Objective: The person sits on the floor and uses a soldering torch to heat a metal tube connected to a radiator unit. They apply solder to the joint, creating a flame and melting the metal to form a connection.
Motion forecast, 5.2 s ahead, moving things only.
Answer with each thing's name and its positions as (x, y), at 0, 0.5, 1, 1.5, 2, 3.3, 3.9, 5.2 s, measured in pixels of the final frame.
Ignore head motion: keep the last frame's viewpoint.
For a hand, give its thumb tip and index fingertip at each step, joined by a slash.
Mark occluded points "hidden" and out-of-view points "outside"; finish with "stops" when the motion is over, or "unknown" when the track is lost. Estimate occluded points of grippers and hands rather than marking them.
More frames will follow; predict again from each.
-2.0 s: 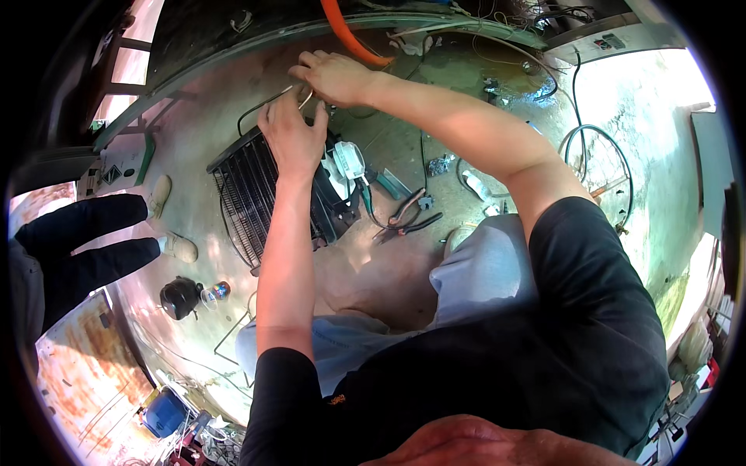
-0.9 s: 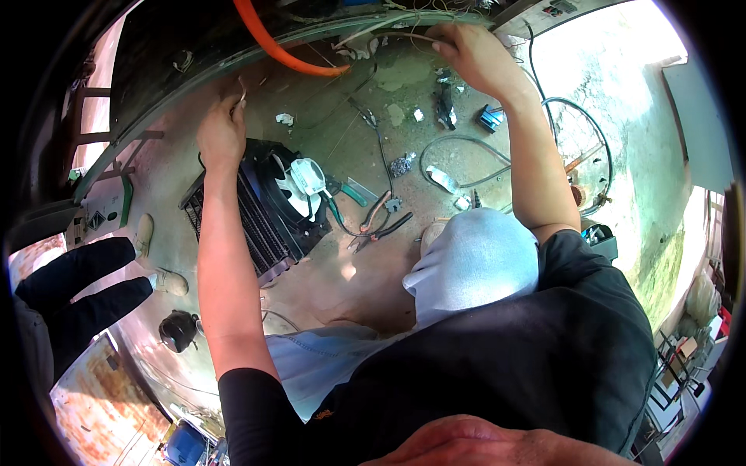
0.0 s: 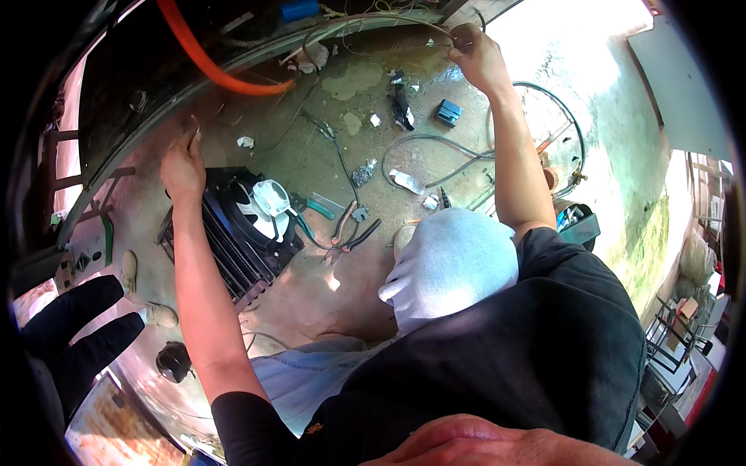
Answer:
short hooked copper radiator tube: (196, 130) (195, 132) (197, 129) (192, 140) (198, 147) stops
long curved copper tube: (424, 24) (397, 55) (385, 49) (320, 60) stops
left hand: (197, 135)/(194, 128) (193, 139)/(189, 135) (197, 138)/(194, 134) (202, 138)/(197, 136) (201, 159)/(194, 157) stops
right hand: (449, 47)/(452, 36) (432, 91)/(429, 86) (415, 66)/(423, 52) (209, 137)/(191, 127) (206, 134)/(198, 126) (207, 139)/(205, 129) stops

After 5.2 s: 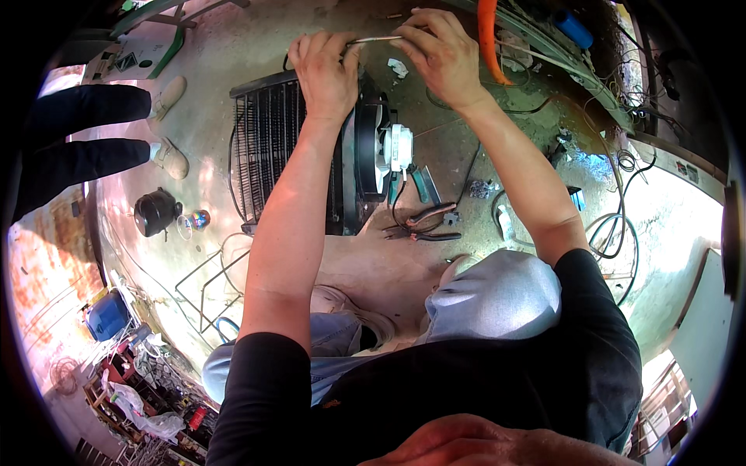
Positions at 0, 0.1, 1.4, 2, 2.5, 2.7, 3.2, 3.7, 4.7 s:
short hooked copper radiator tube: (372, 38) (373, 38) (376, 39) (374, 37) (390, 35) (389, 36) (395, 35) (395, 34) (387, 36)
long curved copper tube: (597, 126) (597, 126) (597, 126) (597, 126) (597, 126) (612, 128) (604, 127) (593, 127) (603, 139)
left hand: (358, 45)/(354, 37) (358, 45)/(354, 37) (372, 46)/(369, 33) (367, 44)/(367, 32) (370, 43)/(372, 33) (368, 44)/(370, 32) (379, 42)/(376, 29) (378, 40)/(374, 30) (375, 44)/(362, 27)
right hand: (397, 41)/(404, 32) (398, 41)/(404, 31) (393, 45)/(397, 26) (382, 42)/(386, 29) (451, 56)/(458, 28) (600, 119)/(609, 107) (621, 162)/(628, 155) (604, 160)/(598, 158) (512, 102)/(520, 85)

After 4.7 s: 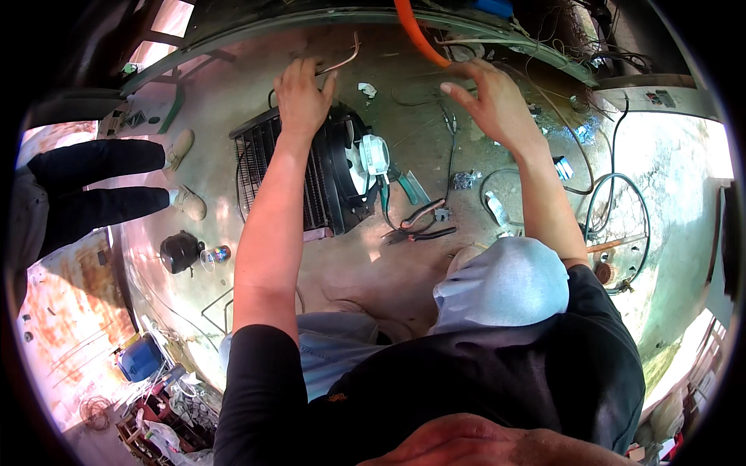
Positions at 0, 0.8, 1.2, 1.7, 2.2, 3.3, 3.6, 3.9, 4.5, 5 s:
short hooked copper radiator tube: (337, 65) (334, 66) (333, 66) (322, 66) stops
left hand: (334, 74)/(321, 63) (320, 77)/(305, 74) (318, 78)/(298, 86) (314, 73)/(294, 82) (317, 75)/(295, 87) (284, 108)/(269, 92) (290, 283)/(286, 254) (322, 296)/(325, 280) (530, 353)/(500, 387) (523, 430)/(497, 442)
right hand: (447, 86)/(455, 71) (396, 68)/(402, 46) (344, 67)/(350, 54) (334, 71)/(342, 61) (331, 69)/(344, 64) (380, 137)/(386, 123) (369, 154)/(381, 146) (276, 248)/(296, 223) outside/(148, 463) unknown

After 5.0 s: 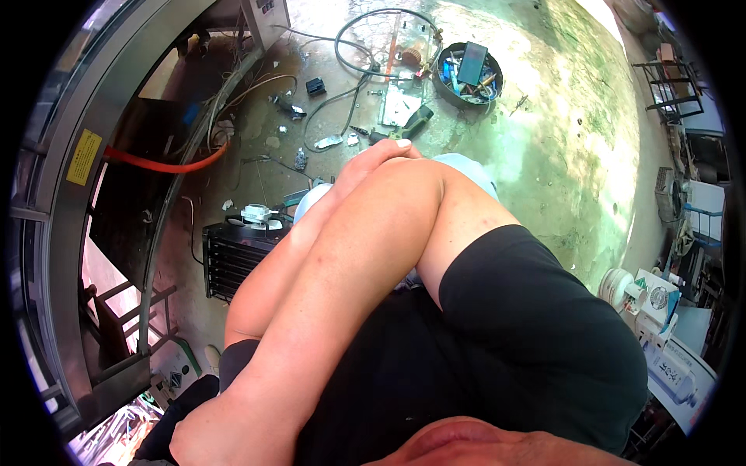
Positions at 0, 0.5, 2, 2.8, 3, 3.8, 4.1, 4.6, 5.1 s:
left hand: (404, 139)/(418, 165) (340, 128)/(351, 156) (307, 127)/(319, 149) (241, 212)/(271, 196) (291, 259)/(299, 255) (315, 315)/(315, 319) (293, 322)/(296, 324) (252, 290)/(253, 287) (366, 208)/(363, 205)
right hand: outside outside outside/(165, 463) (234, 321)/(223, 315) (173, 197)/(170, 179) (316, 162)/(323, 152) (304, 166)/(309, 152) (364, 224)/(349, 205) (360, 234)/(343, 217)

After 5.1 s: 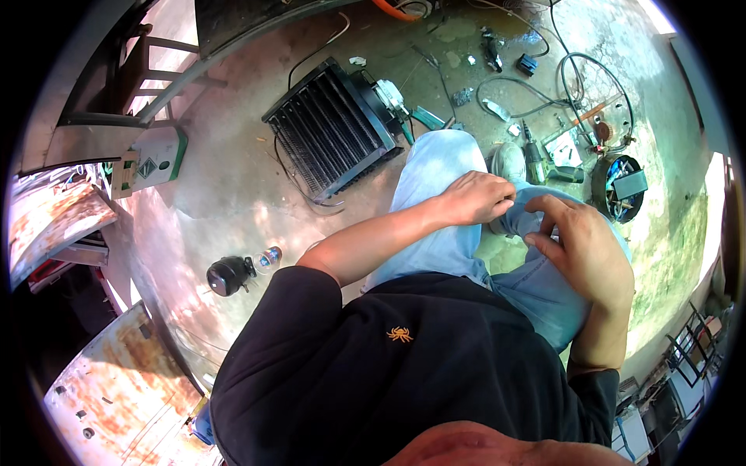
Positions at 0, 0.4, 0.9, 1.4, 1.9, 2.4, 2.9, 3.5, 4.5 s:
left hand: (507, 203)/(507, 197) (506, 187)/(502, 183) (507, 188)/(505, 184) (504, 189)/(501, 183) (507, 186)/(503, 179) (506, 191)/(503, 184) (505, 199)/(502, 193) (488, 208)/(485, 198) (485, 323)/(478, 316)
right hand: (534, 240)/(537, 213) (536, 226)/(542, 199) (542, 219)/(550, 198) (540, 214)/(546, 192) (546, 203)/(545, 178) (544, 212)/(547, 188) (526, 235)/(534, 209) (497, 250)/(494, 216) (506, 260)/(509, 249)

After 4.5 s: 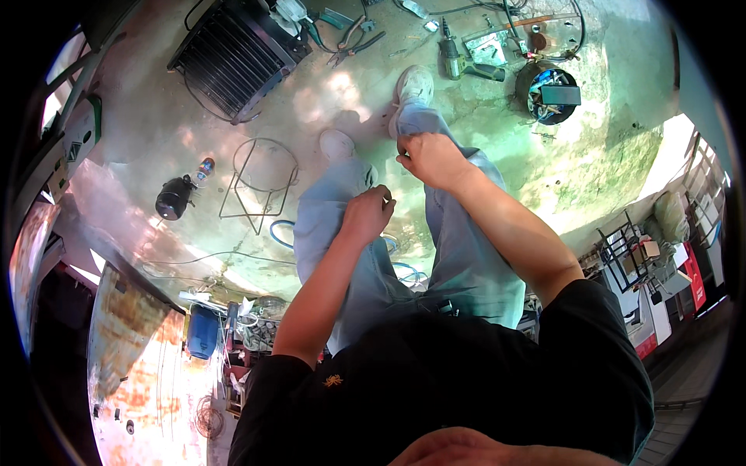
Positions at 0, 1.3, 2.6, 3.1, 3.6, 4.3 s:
left hand: (390, 207)/(384, 201) (407, 317)/(400, 308) (471, 315)/(477, 309) (462, 311)/(466, 303) (435, 301)/(429, 297) (403, 325)/(401, 318)
right hand: (401, 160)/(405, 150) (576, 230)/(574, 217) (485, 255)/(492, 229) (558, 270)/(564, 242) (629, 284)/(616, 265) unknown

